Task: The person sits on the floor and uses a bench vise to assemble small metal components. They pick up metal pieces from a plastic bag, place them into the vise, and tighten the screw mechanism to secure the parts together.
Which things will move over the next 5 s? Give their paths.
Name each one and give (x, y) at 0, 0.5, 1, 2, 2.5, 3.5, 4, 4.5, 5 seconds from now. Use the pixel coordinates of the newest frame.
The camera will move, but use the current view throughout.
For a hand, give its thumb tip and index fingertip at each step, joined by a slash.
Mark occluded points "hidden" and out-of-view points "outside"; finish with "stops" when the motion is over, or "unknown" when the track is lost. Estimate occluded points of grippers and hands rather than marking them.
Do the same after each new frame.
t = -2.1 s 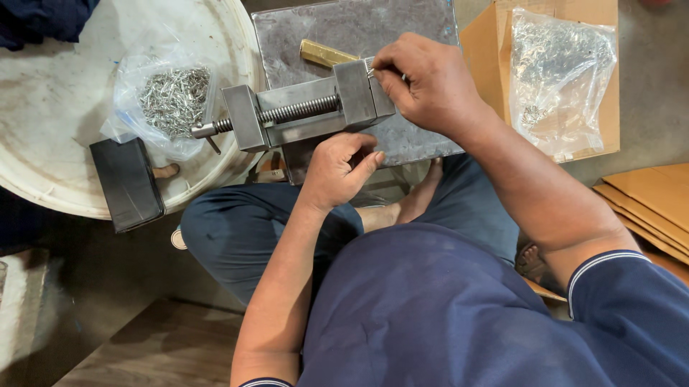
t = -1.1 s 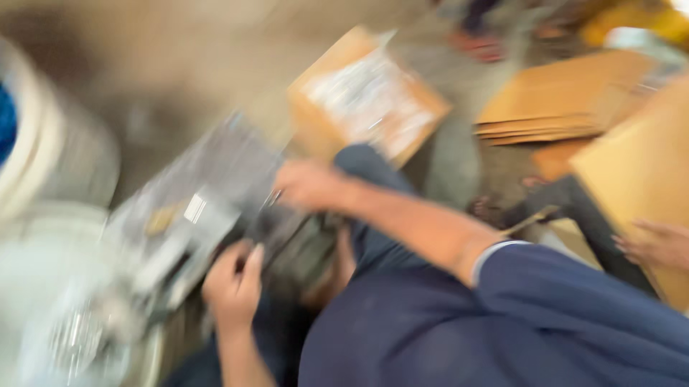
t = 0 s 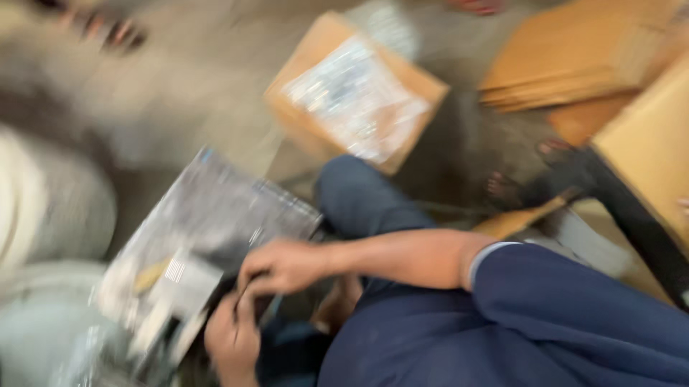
small metal pin: hidden hidden hidden (268, 239) (271, 241) (279, 255) (278, 256) (270, 267) (195, 252)
left hand: (250, 293)/(249, 290) (255, 285)/(252, 279) (253, 289)/(248, 282) (261, 284)/(254, 284) (269, 282)/(259, 281) (279, 269)/(270, 260) (279, 270)/(267, 259) (273, 273)/(267, 272) (263, 277)/(250, 269)
right hand: (251, 293)/(246, 286) (206, 251)/(200, 246) (196, 258)/(185, 256) (279, 237)/(272, 235) (277, 239)/(275, 233) (284, 242)/(278, 238) (286, 251)/(282, 246) (272, 264)/(269, 259) (196, 248)/(196, 242)

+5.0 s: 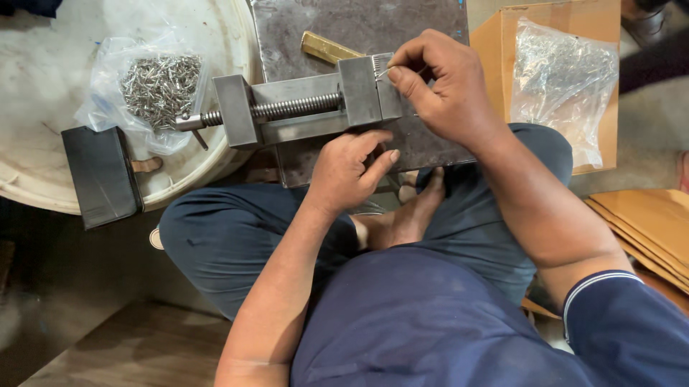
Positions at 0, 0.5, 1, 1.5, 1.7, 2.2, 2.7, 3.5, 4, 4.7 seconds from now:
small metal pin: (383, 73) (379, 78) (373, 85) (373, 85) (373, 85) (373, 85) hidden hidden hidden hidden
small metal pin: hidden hidden hidden hidden hidden (414, 124) (394, 135) (360, 152) (412, 118) (380, 80)
left hand: (395, 155)/(389, 137) (394, 155)/(389, 139) (393, 159)/(387, 148) (394, 159)/(388, 148) (395, 158)/(389, 148) (395, 159)/(389, 147) (383, 163)/(377, 148) (356, 157)/(358, 155) (391, 158)/(387, 142) (393, 158)/(389, 143)
right hand: (394, 71)/(398, 66) (391, 77)/(392, 67) (448, 115)/(450, 105) (422, 127)/(435, 106) (421, 125)/(433, 112) (425, 132)/(427, 123) (409, 145)/(404, 136) (375, 161)/(375, 151) (417, 121)/(420, 113) (388, 78)/(392, 74)

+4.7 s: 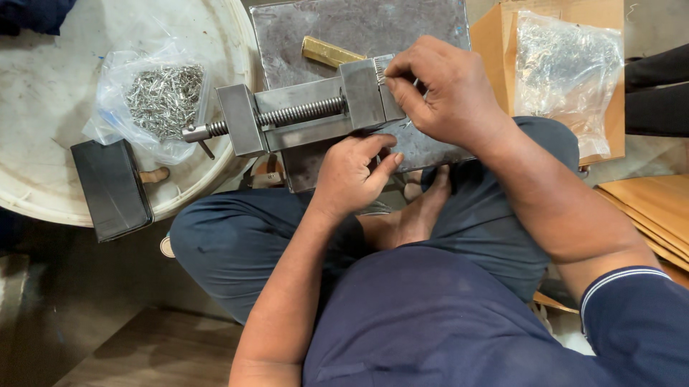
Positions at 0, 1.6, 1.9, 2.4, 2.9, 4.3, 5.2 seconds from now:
small metal pin: hidden hidden hidden (424, 105) (389, 80) stops
small metal pin: hidden hidden hidden hidden hidden (427, 115) (409, 138)
right hand: (391, 79)/(394, 74) (399, 138)/(392, 131) (405, 140)/(397, 131) (429, 104)/(432, 98) (396, 81)/(401, 72) (433, 119)/(434, 112) (417, 140)/(420, 136)

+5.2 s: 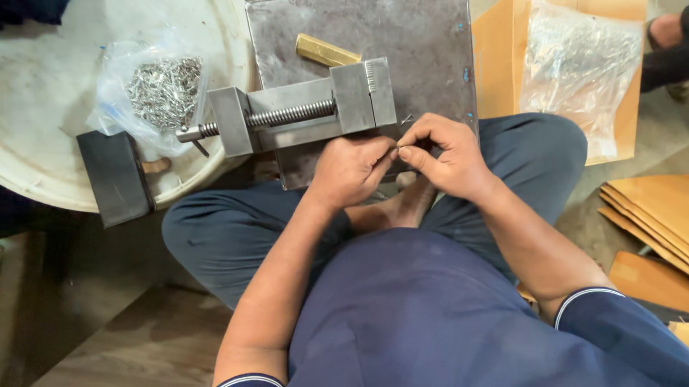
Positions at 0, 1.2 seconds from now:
small metal pin: (395, 147) (375, 86)
right hand: (404, 150)/(407, 145) (382, 87)/(388, 81)

